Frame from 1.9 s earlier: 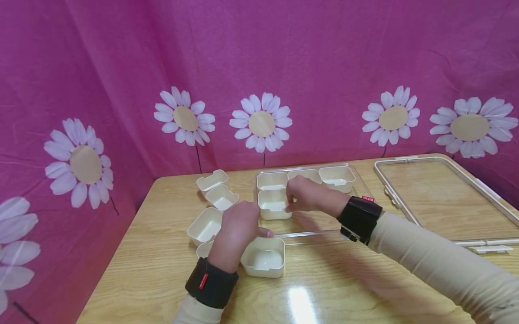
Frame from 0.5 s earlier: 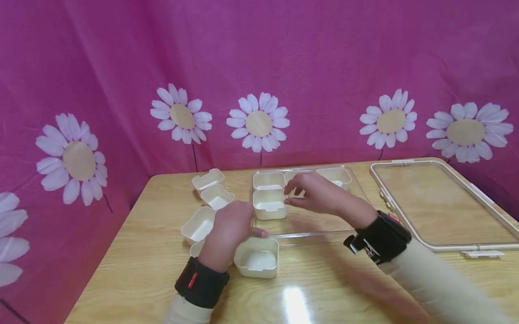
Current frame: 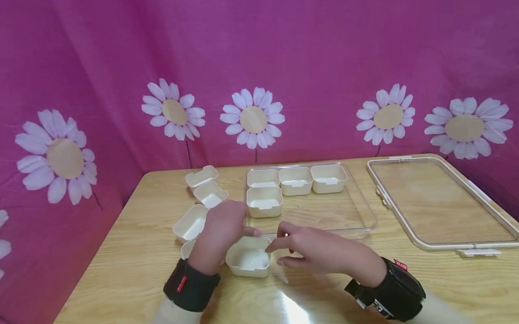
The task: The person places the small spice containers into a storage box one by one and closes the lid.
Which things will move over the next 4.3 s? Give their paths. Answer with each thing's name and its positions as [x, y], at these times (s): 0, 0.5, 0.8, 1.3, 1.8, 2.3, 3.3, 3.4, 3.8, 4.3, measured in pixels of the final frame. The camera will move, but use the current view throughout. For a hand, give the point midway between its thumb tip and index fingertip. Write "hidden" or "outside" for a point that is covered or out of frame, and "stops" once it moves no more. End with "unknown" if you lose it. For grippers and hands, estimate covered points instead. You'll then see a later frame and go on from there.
small cream spice container: [249, 257] [261, 261] [269, 267] [280, 269] [279, 269] [280, 266] [292, 215] [293, 212] [292, 213] [288, 214]
right hand: [278, 256] [287, 267] [293, 273] [303, 274] [304, 274] [306, 269] [314, 225] [314, 222] [313, 222] [308, 223]

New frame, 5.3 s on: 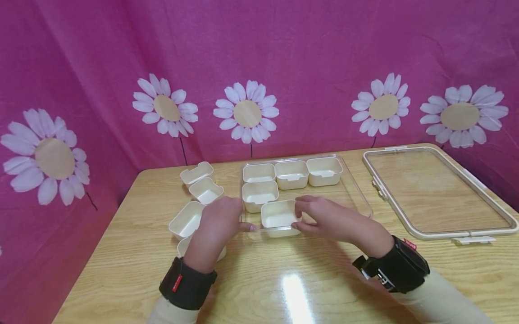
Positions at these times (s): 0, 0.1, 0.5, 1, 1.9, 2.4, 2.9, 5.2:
small cream spice container: [281, 218] [280, 219] [278, 219] [274, 219] [264, 219] [263, 218] [261, 219] [248, 222]
clear plastic storage box: [304, 195] [304, 195] [304, 195] [304, 195] [304, 195] [305, 195] [302, 196] [289, 200]
left hand: [251, 225] [251, 226] [251, 226] [251, 225] [251, 225] [251, 224] [248, 225] [180, 223]
right hand: [298, 221] [297, 221] [303, 220] [297, 222] [288, 223] [285, 221] [281, 222] [352, 200]

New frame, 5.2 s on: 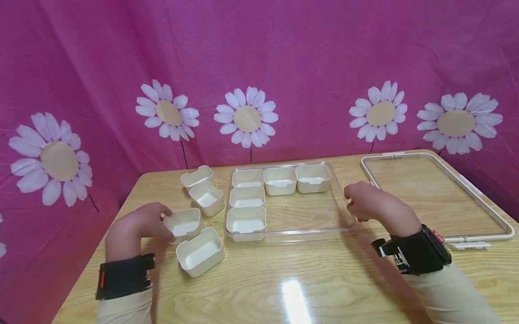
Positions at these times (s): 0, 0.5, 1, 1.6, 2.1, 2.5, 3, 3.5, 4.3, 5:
small cream spice container: [182, 225] [182, 225] [177, 225] [211, 188] [272, 184] [292, 194] [282, 201] stops
left hand: [179, 225] [180, 223] [176, 225] [212, 192] [269, 187] [284, 194] [276, 199] [270, 204] [272, 213] [290, 217]

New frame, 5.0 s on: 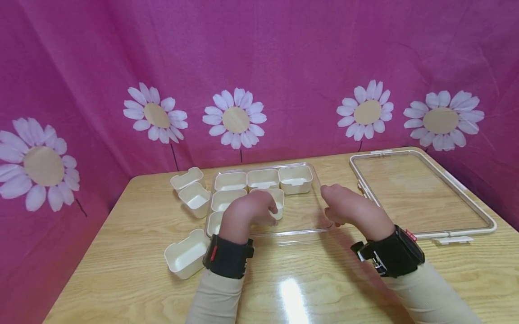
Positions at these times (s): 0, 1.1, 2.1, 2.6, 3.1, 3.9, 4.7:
small cream spice container: [187, 254] [187, 254] [187, 254] [187, 254] [176, 257] [171, 236] [170, 235]
left hand: [278, 217] [265, 209] [248, 199] [186, 227] [188, 232] [187, 228] [176, 229]

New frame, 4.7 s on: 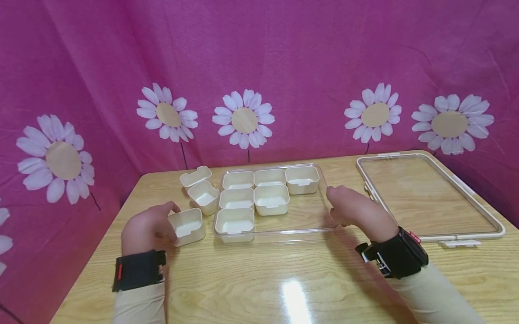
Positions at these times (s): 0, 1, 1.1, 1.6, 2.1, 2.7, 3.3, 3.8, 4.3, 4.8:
small cream spice container: [187, 226] [181, 209] [182, 205] [213, 194] [266, 191] [283, 202] [281, 209] [278, 213] [278, 222] [275, 221]
left hand: [185, 225] [184, 210] [186, 206] [213, 196] [263, 193] [279, 203] [275, 209] [274, 211] [271, 217] [263, 213]
right hand: [333, 207] [332, 207] [332, 207] [332, 209] [333, 210] [332, 209] [316, 200] [302, 216] [301, 221] [297, 221]

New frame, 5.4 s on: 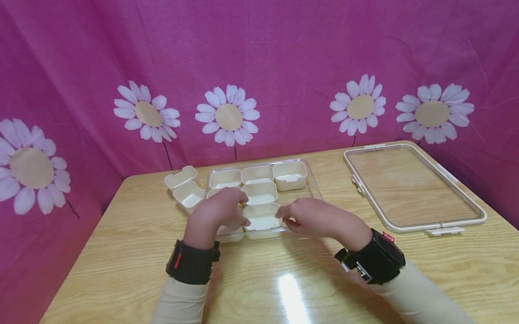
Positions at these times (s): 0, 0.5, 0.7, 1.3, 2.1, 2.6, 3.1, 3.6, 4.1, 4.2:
small cream spice container: [189, 196] [189, 196] [191, 200] [185, 206] [183, 210] stops
left hand: [251, 210] [206, 191] [193, 198] [180, 201] [177, 199] [181, 207] [184, 212] stops
right hand: [286, 218] [319, 192] [319, 195] [319, 196] [319, 197] [319, 197] [320, 198] [323, 201] [328, 204] [328, 205]

